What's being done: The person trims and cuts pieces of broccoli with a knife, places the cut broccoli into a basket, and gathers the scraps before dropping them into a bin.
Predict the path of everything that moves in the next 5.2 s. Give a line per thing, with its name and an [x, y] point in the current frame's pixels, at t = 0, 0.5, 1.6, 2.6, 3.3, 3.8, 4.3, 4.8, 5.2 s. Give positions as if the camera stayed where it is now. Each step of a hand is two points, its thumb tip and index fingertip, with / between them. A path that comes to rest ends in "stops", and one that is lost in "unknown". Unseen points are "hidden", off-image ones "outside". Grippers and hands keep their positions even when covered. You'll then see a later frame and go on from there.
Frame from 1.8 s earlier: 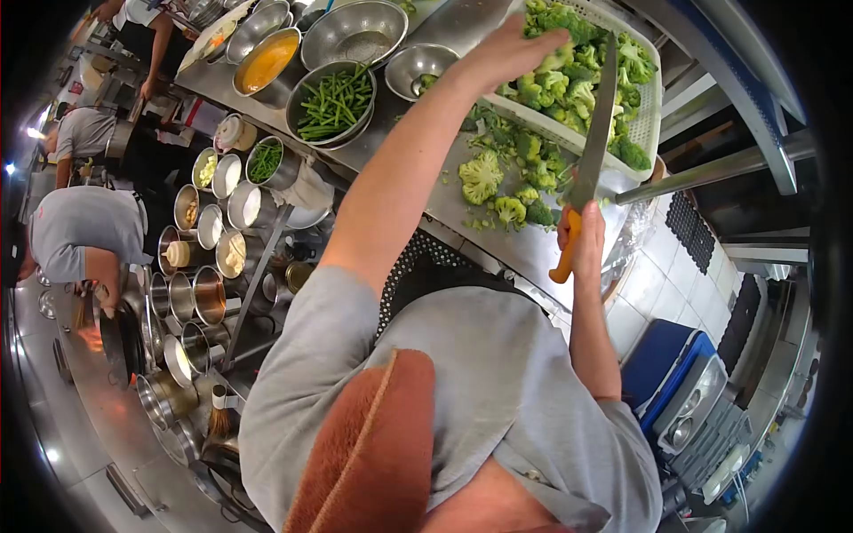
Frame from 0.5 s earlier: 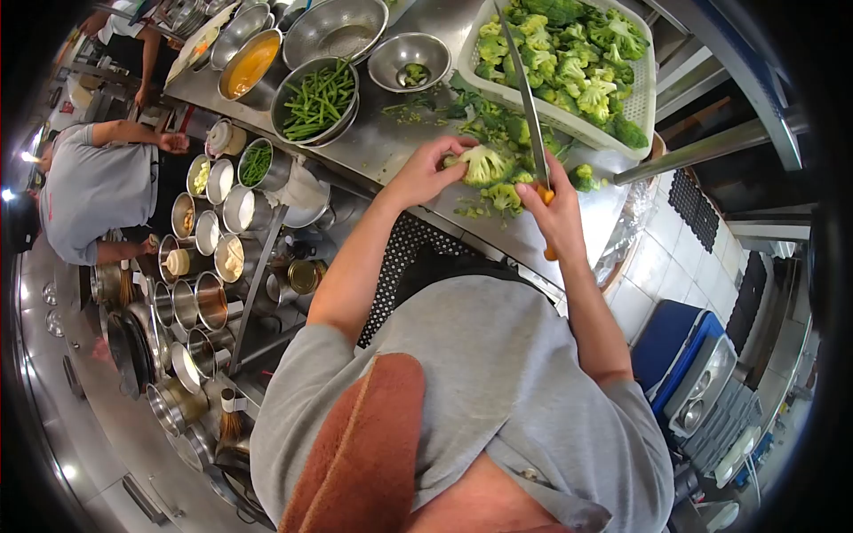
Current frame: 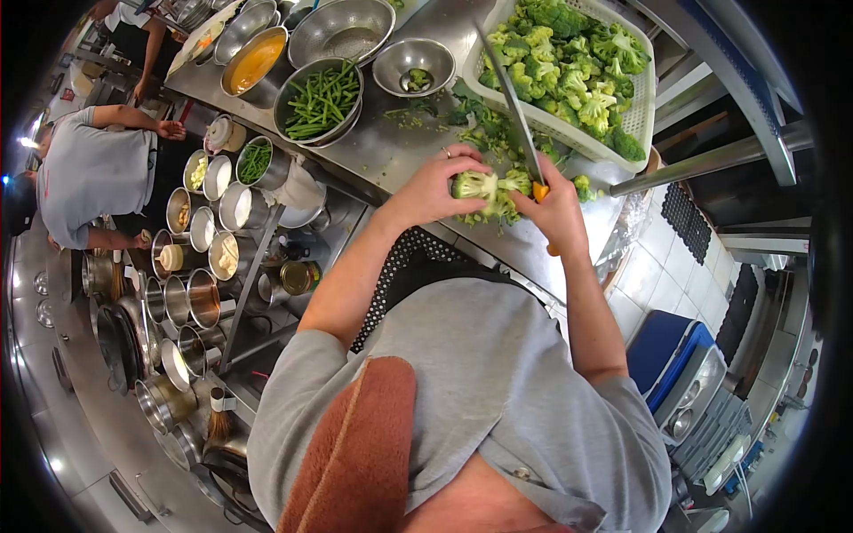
long knife with orange handle: [522, 137] [547, 143] [576, 148] [533, 157] [518, 166] [515, 166] [482, 174] [489, 195] [477, 169]
large pale broccoli piece: [476, 188] [456, 144] [456, 144] [464, 158] [474, 157] [473, 163] [471, 171] [476, 170] [470, 165]
left hand: [482, 205]/[487, 174] [497, 186]/[490, 148] [518, 197]/[519, 176] [454, 172]/[460, 136] [467, 182]/[468, 145] [471, 178]/[472, 148] [474, 188]/[462, 165] stops
right hand: [513, 194]/[526, 150] [536, 185]/[531, 167] [589, 179]/[561, 172] [553, 184]/[530, 188] [533, 189]/[518, 185] [528, 190]/[514, 190] [501, 212]/[504, 204] [519, 246]/[521, 236] [495, 203]/[498, 195]

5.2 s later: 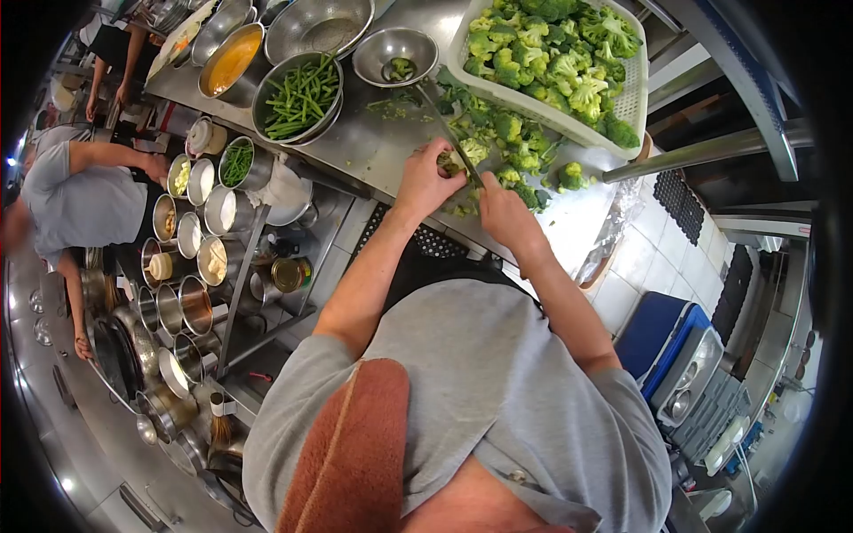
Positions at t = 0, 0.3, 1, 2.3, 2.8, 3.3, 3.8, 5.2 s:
long knife with orange handle: [465, 160] [478, 169] [478, 169] [477, 185] [547, 191] [586, 224] [591, 219] [549, 152]
large pale broccoli piece: [457, 157] [448, 157] [436, 154] [437, 157] [467, 127] [580, 39] hidden hidden
left hand: [466, 177]/[451, 155] [462, 166]/[449, 145] [441, 159]/[435, 146] [439, 161]/[436, 150] [465, 132]/[461, 103] [579, 56]/[573, 22] [484, 164]/[489, 140] [507, 174]/[501, 139]
right hand: [485, 195]/[487, 186] [488, 189]/[490, 189] [497, 206]/[499, 196] [493, 207]/[491, 203] [555, 220]/[546, 216] [588, 255]/[579, 251] [595, 251]/[585, 246] [563, 207]/[553, 179]

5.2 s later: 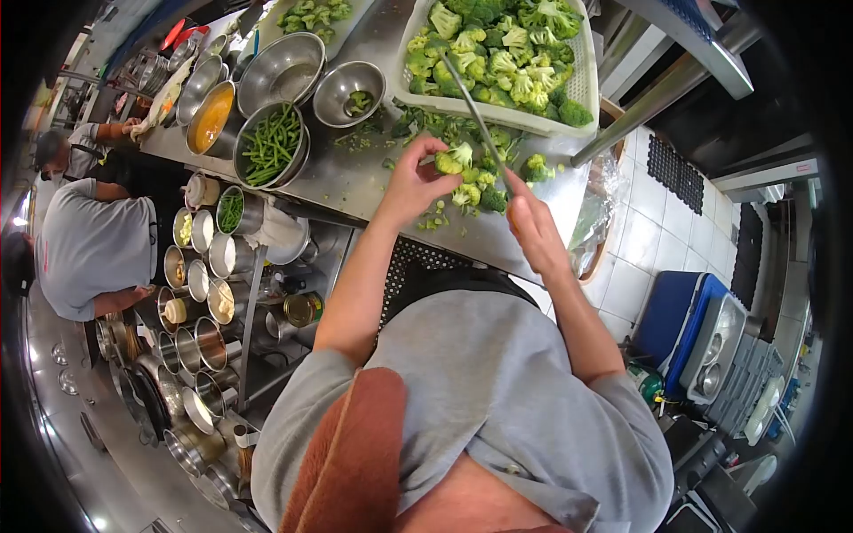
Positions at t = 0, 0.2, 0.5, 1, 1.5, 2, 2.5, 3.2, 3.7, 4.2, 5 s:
long knife with orange handle: [492, 149] [483, 130] [459, 129] [433, 100] [448, 104] [456, 155] [427, 147] [493, 133] [548, 158] [520, 124] [466, 119]
broccoli floret with pale stem: [453, 160] [452, 174] [443, 185] [450, 179] [457, 174] [419, 162] [428, 168] [402, 181] hidden hidden hidden
light green broccoli floret: [485, 180] [485, 180] [485, 180] [485, 180] [485, 180] [485, 180] [485, 180] [485, 180] [485, 180] [474, 174] [457, 179]
left hand: [459, 180]/[447, 148] [456, 194]/[446, 163] [449, 206]/[445, 181] [461, 196]/[445, 166] [465, 203]/[448, 173] [421, 179]/[417, 141] [442, 178]/[430, 155] [380, 173]/[404, 155] [499, 135]/[481, 117] [466, 184]/[473, 171] [455, 196]/[458, 186]
right hand: [512, 198]/[505, 174] [471, 181]/[479, 141] [464, 188]/[469, 137] [459, 158]/[449, 113] [473, 162]/[463, 117] [471, 185]/[468, 150] [457, 192]/[456, 158] [508, 155]/[512, 150] [564, 184]/[549, 173] [499, 179]/[513, 143] [472, 177]/[475, 130]

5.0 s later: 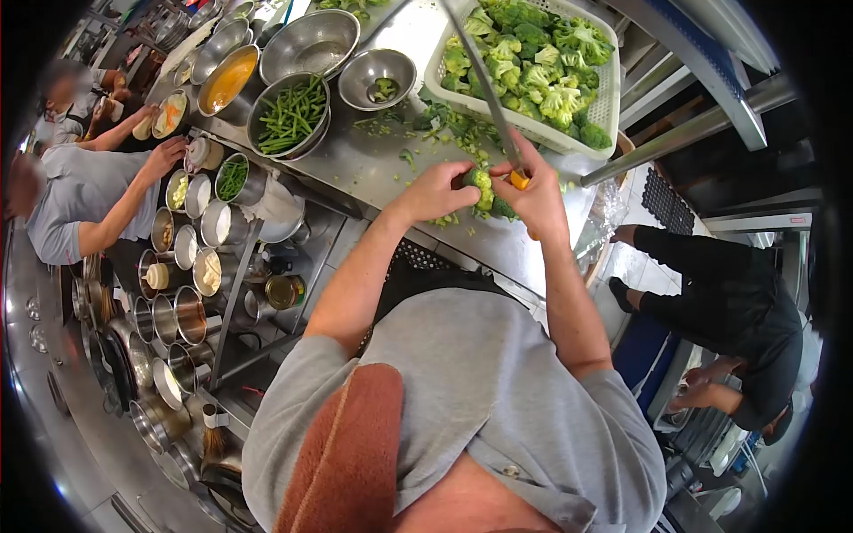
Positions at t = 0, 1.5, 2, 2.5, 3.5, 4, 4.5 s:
long knife with orange handle: [500, 123] [513, 141] [573, 170] [540, 165] [527, 127] [518, 127] [551, 136]
light green broccoli floret: [477, 180] [459, 189] hidden hidden hidden hidden hidden
round light green broccoli floret: [482, 201] [482, 201] [482, 201] [469, 161] [478, 173] [487, 189] [464, 179]
left hand: [475, 195]/[478, 187] [452, 196]/[460, 183] [505, 128]/[490, 107] [477, 168]/[475, 152] [487, 173]/[490, 169] [495, 212]/[492, 180] [484, 190]/[469, 180]
right hand: [497, 180]/[506, 135] [528, 166]/[516, 154] [581, 192]/[568, 175] [546, 189]/[535, 177] [500, 184]/[514, 141] [504, 187]/[512, 148] [533, 177]/[551, 147]

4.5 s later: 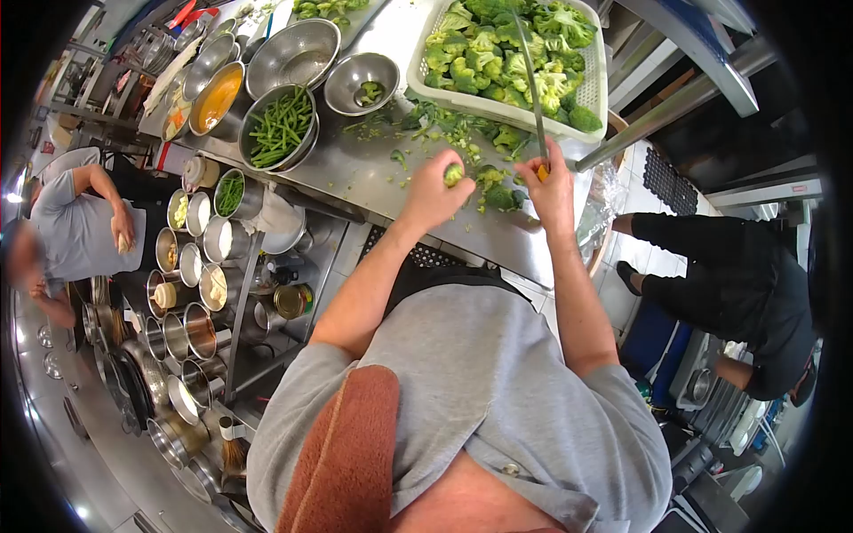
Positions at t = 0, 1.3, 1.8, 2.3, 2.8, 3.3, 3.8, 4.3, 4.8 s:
long knife with orange handle: [538, 123] [474, 147] [540, 131] [535, 134] [523, 137] [576, 157] [531, 148] [458, 137] [517, 129]
round light green broccoli floret: [453, 175] [456, 187] [466, 211] [470, 230] [471, 203] hidden hidden hidden hidden
dark green broccoli floret: [498, 197] [474, 177] [486, 179] [493, 208] [496, 208] [512, 72] hidden hidden hidden
small thin-stemmed broccoli floret: [490, 176] [490, 176] [490, 176] [490, 176] [490, 176] [490, 176] [480, 157] [459, 166] [478, 179]
left hand: [475, 183]/[459, 175] [482, 188]/[475, 167] [475, 181]/[484, 181] [485, 196]/[497, 204] [500, 214]/[493, 201] [524, 84]/[529, 62] [487, 170]/[472, 157] [469, 177]/[463, 156] [483, 192]/[480, 168]
right hand: [524, 166]/[540, 134] [499, 189]/[499, 163] [501, 181]/[516, 163] [513, 190]/[526, 153] [516, 197]/[530, 152] [548, 195]/[558, 182] [515, 189]/[530, 161] [488, 190]/[485, 160] [515, 165]/[520, 145]

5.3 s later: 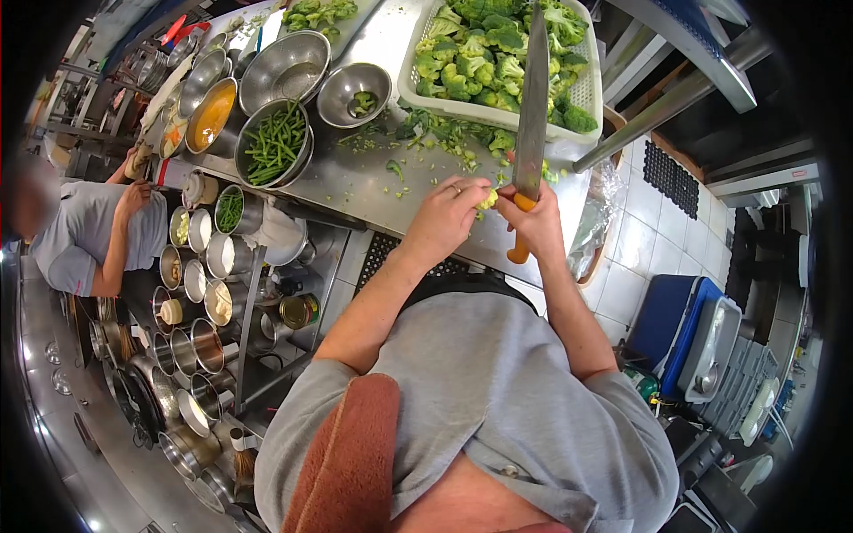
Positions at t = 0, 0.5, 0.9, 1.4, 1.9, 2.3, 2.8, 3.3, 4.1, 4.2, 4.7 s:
long knife with orange handle: [530, 140] [559, 156] [551, 159] [539, 138] [479, 145] [484, 143] [505, 132] [504, 158] [565, 157] [542, 163] [450, 153]
small thin-stemmed broccoli floret: [486, 199] [474, 182] hidden hidden hidden hidden hidden hidden hidden hidden hidden
small green broccoli floret: [501, 143] [501, 143] [508, 143] [479, 189] [467, 173] [474, 175] [482, 184] hidden hidden hidden hidden
leafy broccoli floret: [540, 172] [540, 172] [540, 172] [540, 172] [540, 172] [540, 172] [540, 172] [540, 172] [513, 166] [497, 169] [446, 178]
left hand: [477, 207]/[485, 192] [477, 163]/[484, 163] [515, 153]/[494, 137] [472, 178]/[472, 176] [470, 182]/[469, 158] [478, 187]/[479, 164] [485, 197]/[491, 178] [572, 64]/[555, 17] [516, 172]/[512, 159] [505, 175]/[502, 161] [464, 184]/[459, 175]
right hand: [496, 201]/[506, 159] [526, 193]/[544, 169] [531, 204]/[541, 189] [503, 185]/[515, 152] [502, 197]/[498, 169] [503, 191]/[498, 165] [521, 156]/[502, 151] [511, 172]/[506, 172] [575, 194]/[561, 180] [557, 195]/[540, 178] [480, 199]/[479, 168]

